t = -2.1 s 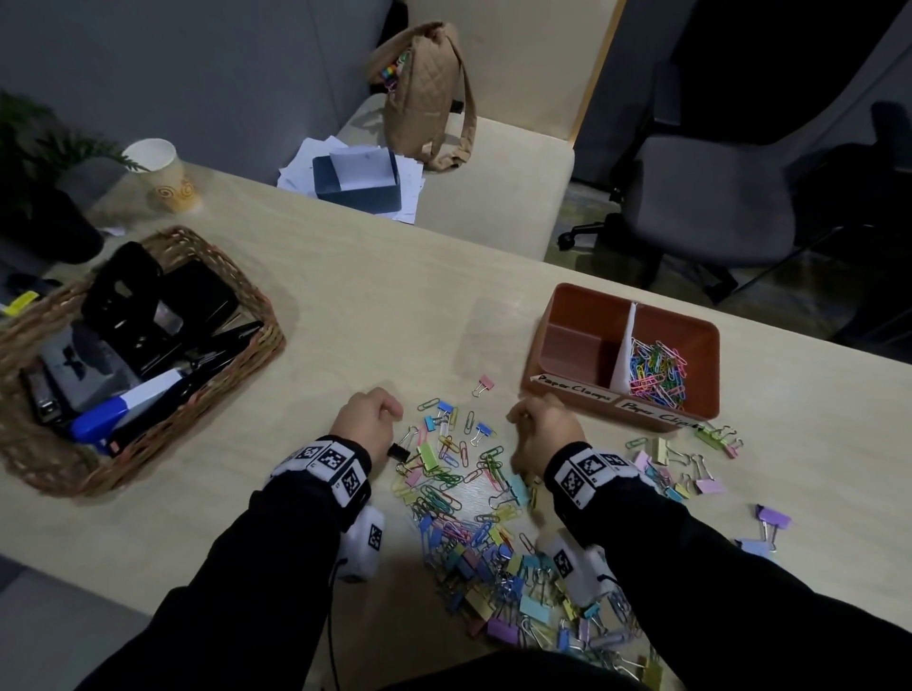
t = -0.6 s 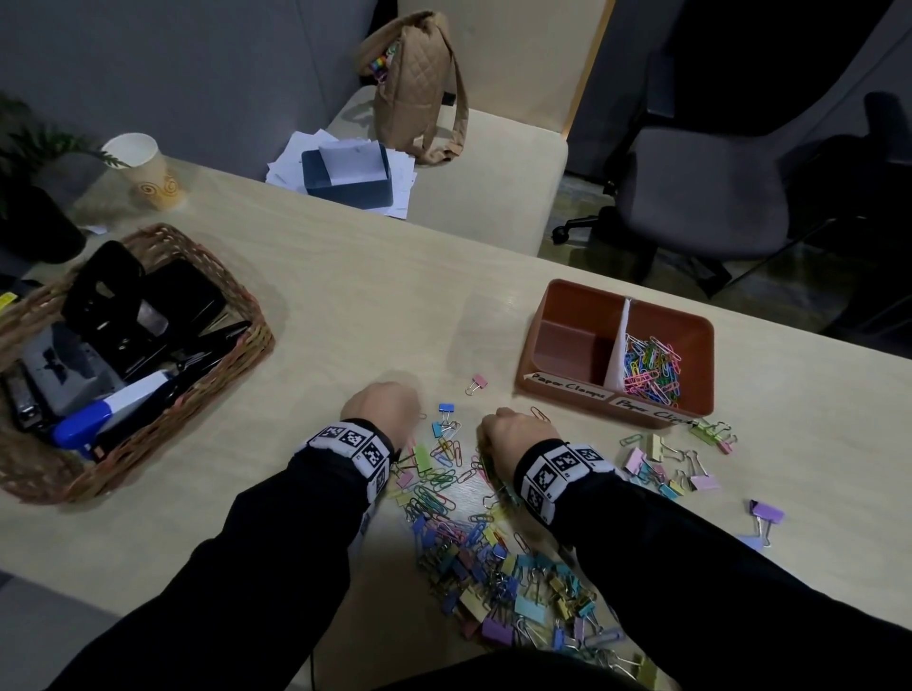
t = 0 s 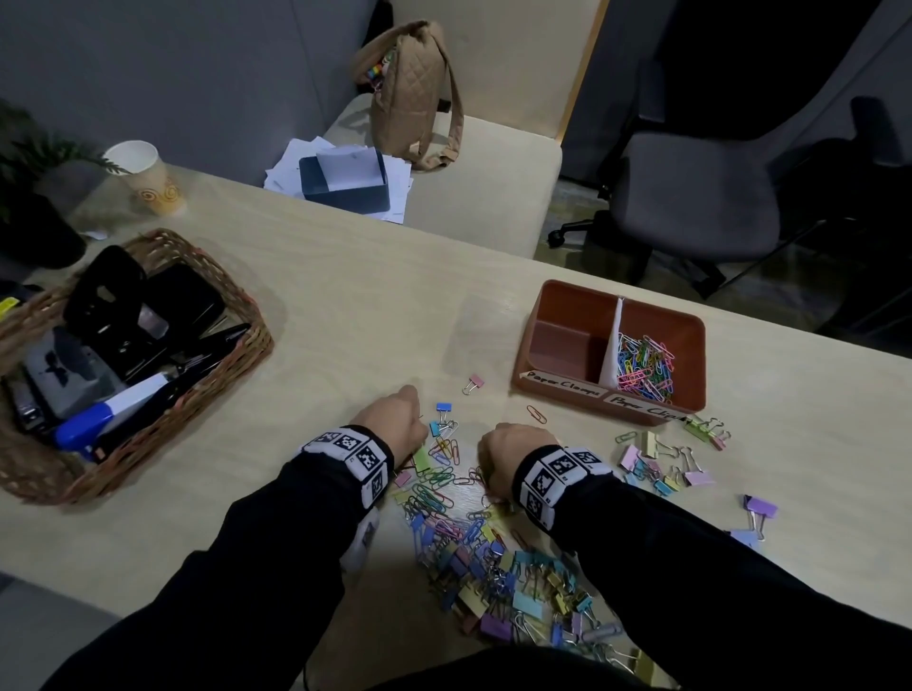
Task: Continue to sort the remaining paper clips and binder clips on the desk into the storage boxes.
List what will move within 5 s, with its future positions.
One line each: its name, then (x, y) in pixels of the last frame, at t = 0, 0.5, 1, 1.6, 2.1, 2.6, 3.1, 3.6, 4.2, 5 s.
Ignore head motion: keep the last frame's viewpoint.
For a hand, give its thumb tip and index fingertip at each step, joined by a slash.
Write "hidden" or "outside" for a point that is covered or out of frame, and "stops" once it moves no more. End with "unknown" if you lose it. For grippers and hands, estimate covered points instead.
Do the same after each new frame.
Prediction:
small bunch of mixed paper clips: hidden hidden hidden (541, 439) (668, 350) hidden hidden hidden hidden hidden
pink and green paper clips: hidden hidden hidden (572, 440) (688, 349) hidden hidden hidden hidden hidden
left hand: (414, 422)/(412, 416) (453, 446)/(431, 433) (442, 429)/(436, 447) (523, 430)/(538, 445) (653, 355)/(669, 366) (589, 390)/(619, 396) (483, 432)/(519, 410) (508, 424)/(508, 426) (507, 432)/(504, 427) (505, 453)/(527, 442)
right hand: (493, 488)/(490, 466) (478, 483)/(483, 461) (503, 479)/(501, 478) (566, 433)/(569, 433) (687, 365)/(684, 352) (641, 409)/(631, 403) (602, 473)/(606, 442) (603, 474)/(590, 453) (586, 505)/(581, 455) (589, 478)/(567, 439)

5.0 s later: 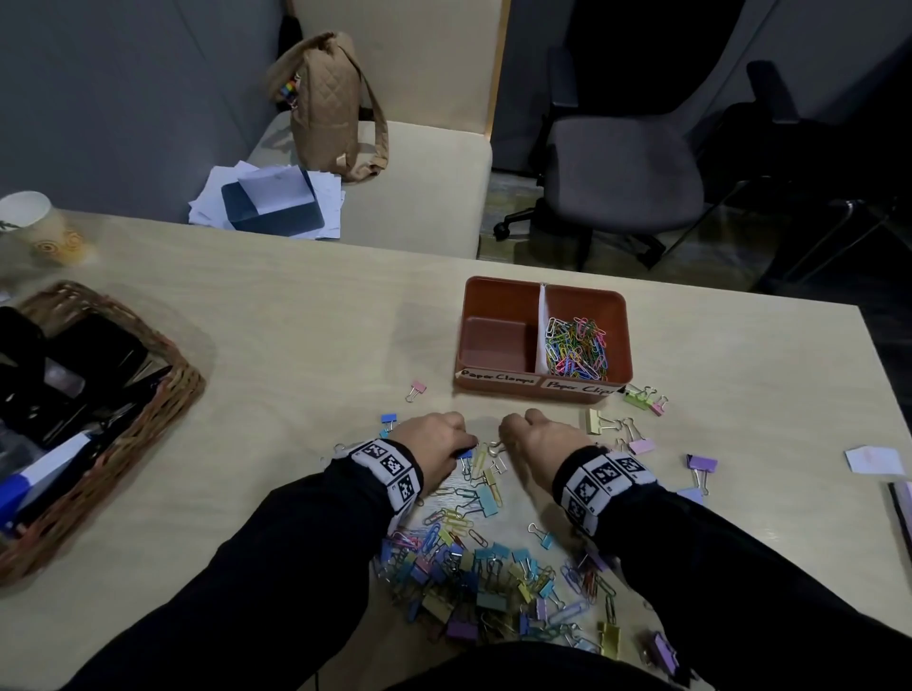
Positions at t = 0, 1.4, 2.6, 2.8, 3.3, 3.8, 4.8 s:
white paper clip: hidden hidden (428, 451) (456, 418) (585, 323) hidden hidden
left hand: (454, 454)/(476, 439) (419, 475)/(423, 458) (412, 458)/(419, 458) (444, 428)/(449, 427) (574, 337)/(574, 332) (531, 370)/(542, 368) (416, 469)/(421, 470)
right hand: (538, 464)/(513, 430) (487, 469)/(468, 456) (492, 473)/(482, 447) (502, 474)/(489, 449) (609, 327)/(593, 317) (552, 387)/(545, 371) (507, 491)/(491, 468)

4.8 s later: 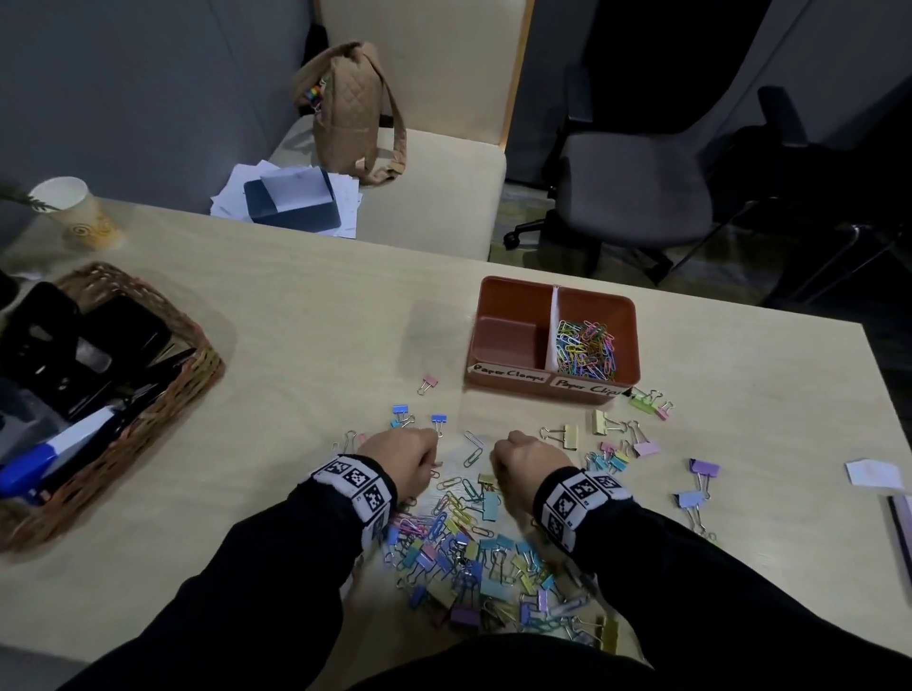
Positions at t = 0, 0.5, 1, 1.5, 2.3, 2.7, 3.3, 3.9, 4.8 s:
bunch of colored paper clips: hidden hidden hidden hidden hidden hidden (414, 450) (505, 405) (554, 369)
teal binder clip: (490, 506) (490, 506) (490, 506) hidden hidden hidden hidden (543, 462) (539, 471)
left hand: (426, 458)/(431, 460) (412, 464)/(404, 462) (411, 474)/(410, 467) (417, 456)/(418, 455) (377, 446)/(387, 469) (394, 490)/(388, 473) (404, 456)/(401, 472) (496, 415)/(500, 431) (540, 369)/(542, 389)
right hand: (512, 486)/(498, 462) (510, 513)/(501, 458) (487, 443)/(473, 445) (469, 461)/(463, 436) (476, 462)/(454, 464) (455, 494)/(451, 465) (473, 503)/(463, 493) (548, 437)/(544, 434) (547, 452)/(535, 449)

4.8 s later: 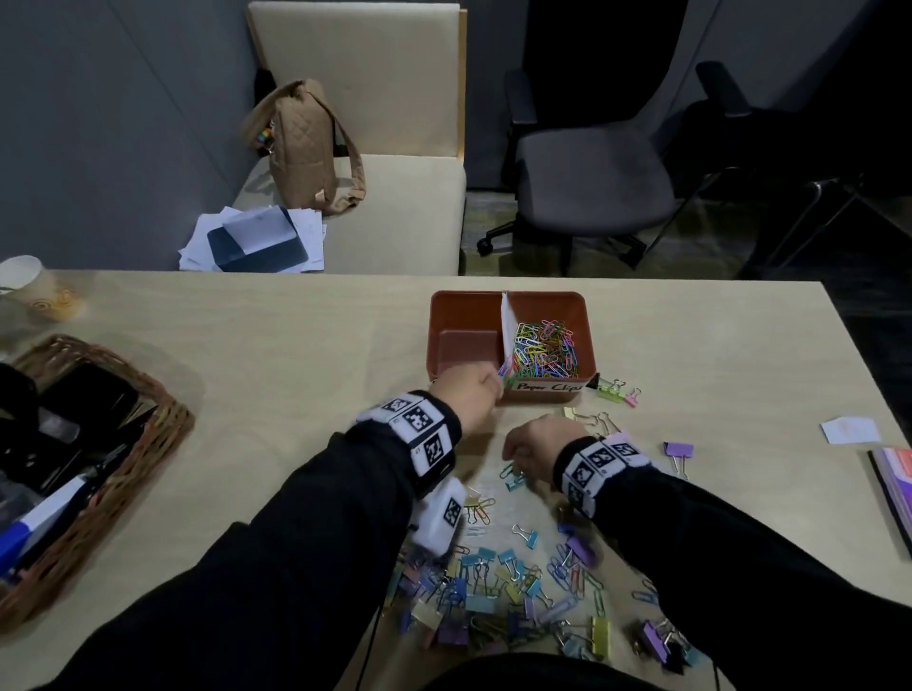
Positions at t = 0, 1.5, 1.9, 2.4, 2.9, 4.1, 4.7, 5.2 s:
teal binder clip: (512, 477) hidden (499, 493) stops
bunch of blue and purple paper clips: hidden hidden hidden hidden hidden (382, 497) (391, 488) (452, 445)
left hand: (493, 377)/(496, 397) (382, 497)/(402, 482) (391, 541)/(401, 518) (410, 546)/(408, 513) (407, 534)/(409, 532) (377, 507)/(391, 503) (386, 495)/(402, 492) (446, 448)/(466, 450)
right hand: (517, 457)/(507, 455) (469, 437)/(457, 430) (436, 546)/(402, 525) (445, 537)/(419, 520) (460, 544)/(444, 520) (452, 544)/(435, 534) (462, 538)/(447, 524) (520, 457)/(523, 442)

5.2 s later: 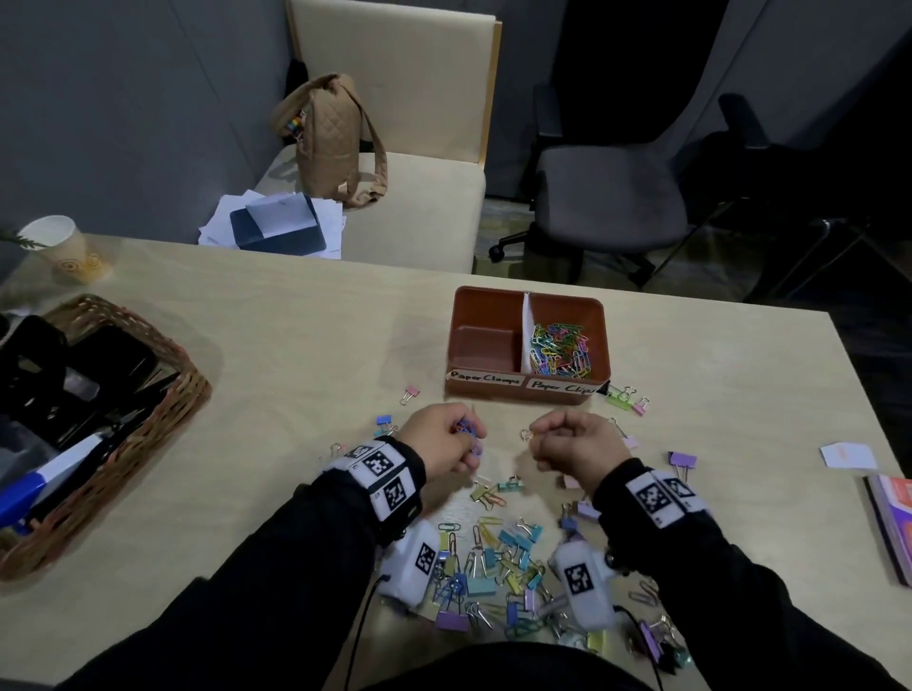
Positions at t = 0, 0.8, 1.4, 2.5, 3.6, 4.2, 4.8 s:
bunch of pink paper clips: hidden hidden hidden (402, 520) (402, 520) (408, 508) (350, 503)
left hand: (461, 436)/(482, 438) (514, 396)/(527, 395) (402, 487)/(398, 458) (399, 444)/(398, 458) (366, 451)/(376, 464) (398, 501)/(392, 495) (338, 481)/(335, 508)
right hand: (532, 451)/(537, 436) (557, 406)/(555, 399) (493, 503)/(486, 477) (511, 490)/(498, 503) (479, 493)/(472, 507) (424, 530)/(439, 510) (398, 532)/(386, 516)

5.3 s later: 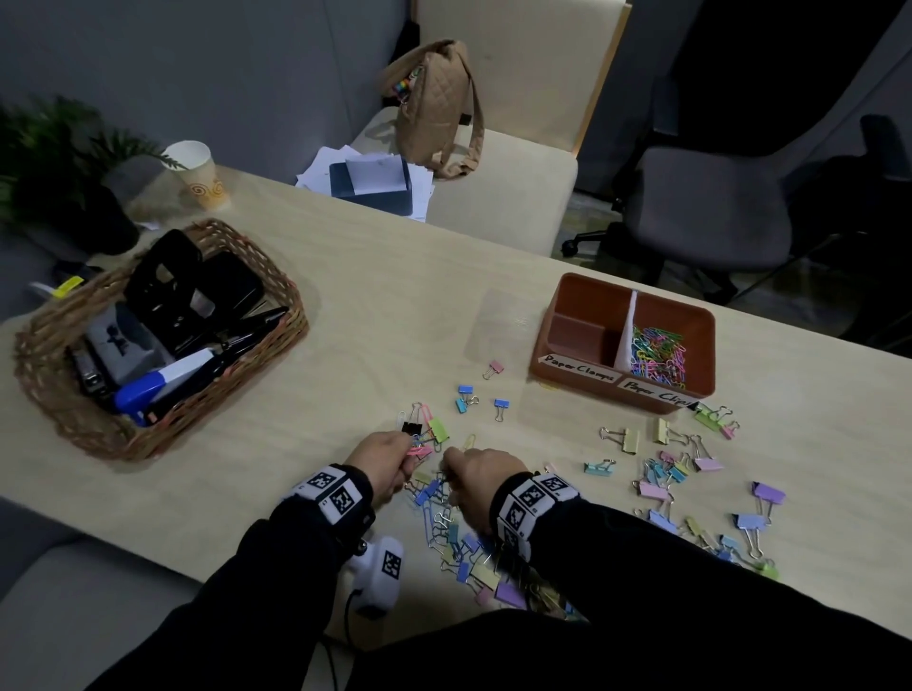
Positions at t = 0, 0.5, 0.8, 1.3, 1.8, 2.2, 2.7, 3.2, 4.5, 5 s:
bunch of pink paper clips: (419, 449) (424, 446) (462, 434) (534, 413) (616, 388) hidden hidden hidden hidden hidden
light green binder clip: (439, 430) (439, 430) (439, 430) (439, 430) (439, 430) (439, 430) (439, 430) (439, 430) (465, 440) (434, 406)
left hand: (408, 440)/(412, 465) (412, 436)/(414, 457) (400, 447)/(400, 465) (429, 430)/(427, 450) (598, 375)/(593, 397) (683, 308)/(661, 338) (622, 345)/(635, 354) (438, 466)/(424, 460) (461, 449)/(468, 414) (434, 409)/(432, 385)
right hand: (454, 488)/(453, 468) (442, 495)/(465, 454) (460, 475)/(474, 447) (480, 475)/(486, 462) (671, 369)/(667, 369) (726, 330)/(711, 337) (685, 375)/(674, 377) (481, 473)/(467, 453) (488, 490)/(474, 460) (494, 483)/(481, 460)

